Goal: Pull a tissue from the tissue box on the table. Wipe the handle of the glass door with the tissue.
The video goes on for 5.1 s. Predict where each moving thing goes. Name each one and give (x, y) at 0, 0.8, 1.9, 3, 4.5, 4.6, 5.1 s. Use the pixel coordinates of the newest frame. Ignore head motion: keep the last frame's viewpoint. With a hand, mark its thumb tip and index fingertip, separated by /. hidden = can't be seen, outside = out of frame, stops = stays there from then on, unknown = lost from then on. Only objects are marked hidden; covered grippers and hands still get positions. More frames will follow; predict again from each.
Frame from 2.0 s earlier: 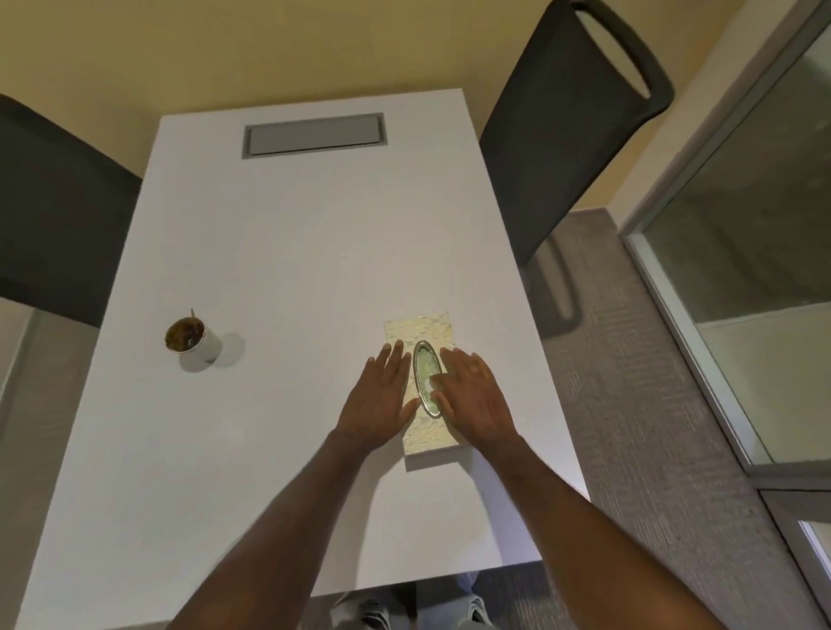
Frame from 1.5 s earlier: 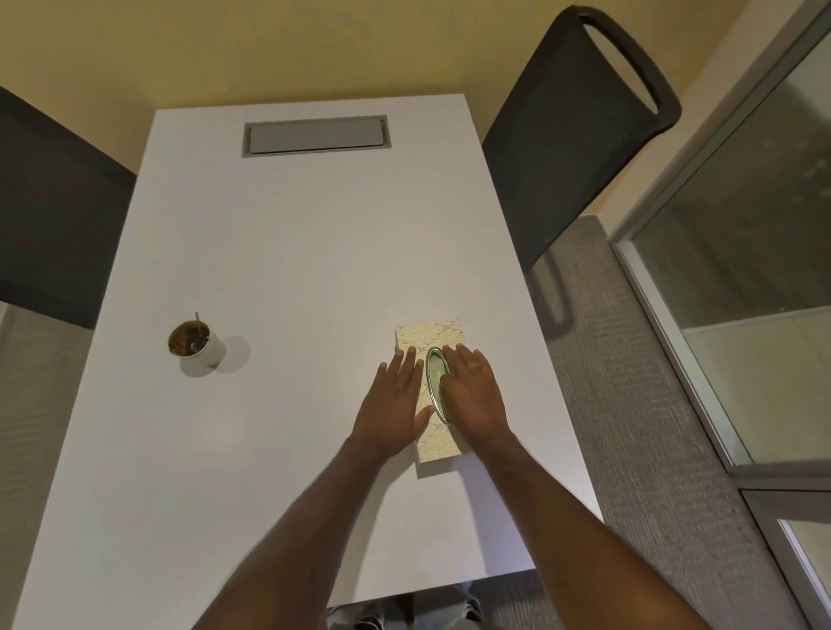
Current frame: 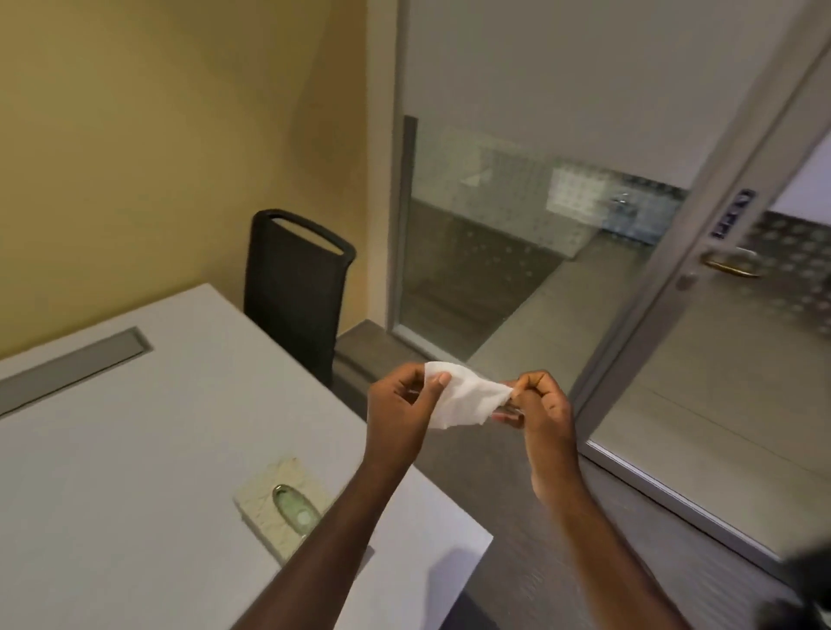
white paper tissue: (462, 395) (829, 360) (751, 275) (715, 263) hidden (701, 257) (708, 252)
left hand: (445, 377)/(443, 373) (816, 335)/(804, 346) (735, 266)/(729, 263) (707, 250)/(707, 251) (692, 261)/(697, 239) stops
right hand: (511, 393)/(514, 392) outside (772, 275)/(783, 271) (726, 259)/(724, 268) (705, 260)/(705, 262) (710, 248)/(714, 258) (709, 248)/(711, 256)

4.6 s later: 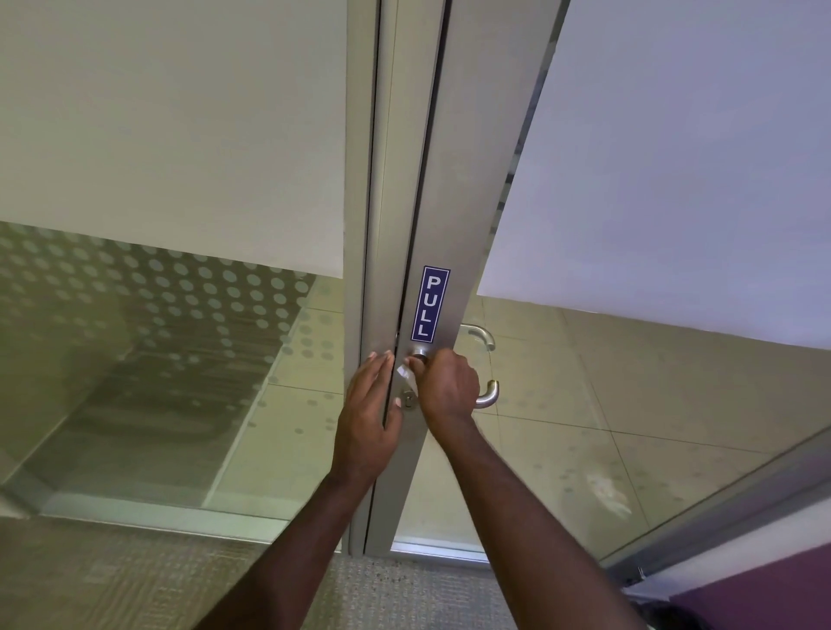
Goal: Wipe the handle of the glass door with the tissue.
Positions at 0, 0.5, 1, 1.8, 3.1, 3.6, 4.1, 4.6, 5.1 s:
white paper tissue: (406, 375) (413, 366) (411, 371) (490, 374) (497, 427) (493, 421) (479, 391) (417, 386) (408, 363)
left hand: (393, 399)/(386, 356) (389, 398)/(383, 353) (387, 403)/(381, 358) (420, 371)/(423, 339) (473, 406)/(485, 403) (477, 422)/(460, 406) (468, 421)/(455, 414) (384, 426)/(382, 402) (390, 421)/(376, 367)
right hand: (413, 359)/(424, 372) (411, 361)/(418, 373) (425, 395)/(423, 400) (500, 385)/(488, 373) (526, 432)/(507, 421) (521, 409)/(495, 393) (492, 420)/(471, 401) (426, 384)/(431, 395) (410, 359)/(424, 369)

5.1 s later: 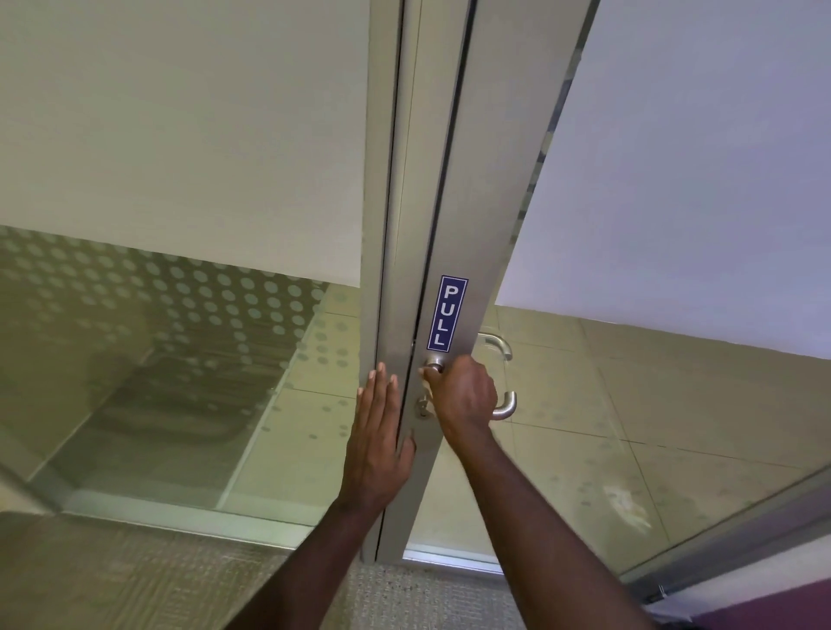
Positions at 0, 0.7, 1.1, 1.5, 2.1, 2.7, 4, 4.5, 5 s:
white paper tissue: (425, 373) (424, 378) (427, 382) (431, 386) (467, 411) (503, 390) (439, 402) (475, 365) (425, 377)
left hand: (405, 431)/(391, 376) (401, 435)/(380, 381) (410, 435)/(392, 386) (399, 435)/(391, 388) (417, 443)/(408, 397) (419, 450)/(407, 403) (382, 452)/(366, 410) (387, 448)/(375, 405) (377, 445)/(365, 401)
right hand: (426, 369)/(440, 379) (433, 368)/(438, 386) (429, 370)/(435, 380) (437, 401)/(447, 400) (483, 410)/(479, 404) (509, 385)/(500, 401) (440, 415)/(429, 394) (482, 382)/(474, 361) (438, 393)/(428, 385)

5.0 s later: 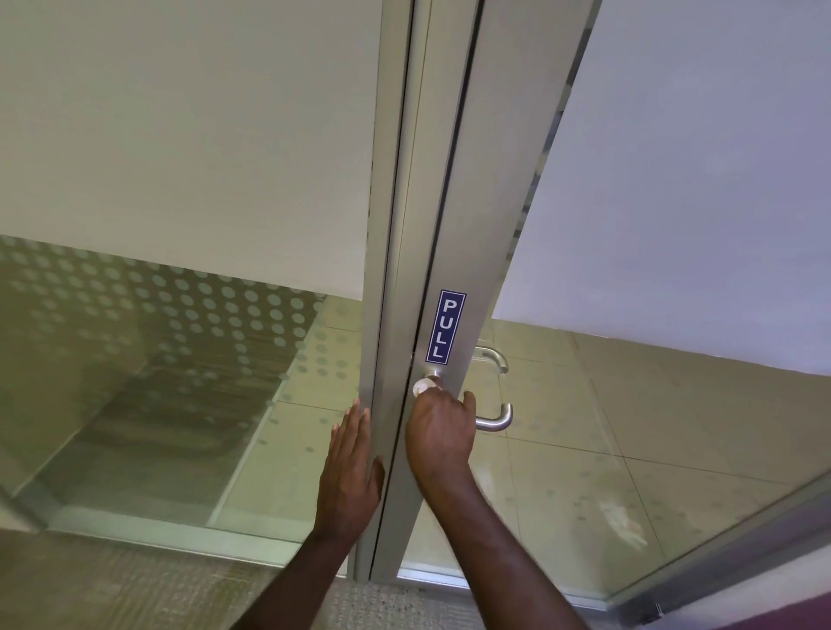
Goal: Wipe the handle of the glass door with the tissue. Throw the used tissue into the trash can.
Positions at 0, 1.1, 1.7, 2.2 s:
white paper tissue: (423, 387) (492, 414) (533, 467) (757, 548)
left hand: (376, 455)/(365, 412) (403, 446)/(418, 418) (521, 459)/(536, 434) (738, 550)/(753, 545)
right hand: (436, 403)/(426, 395) (516, 438)/(503, 404) (557, 424)/(521, 481) (740, 558)/(757, 523)

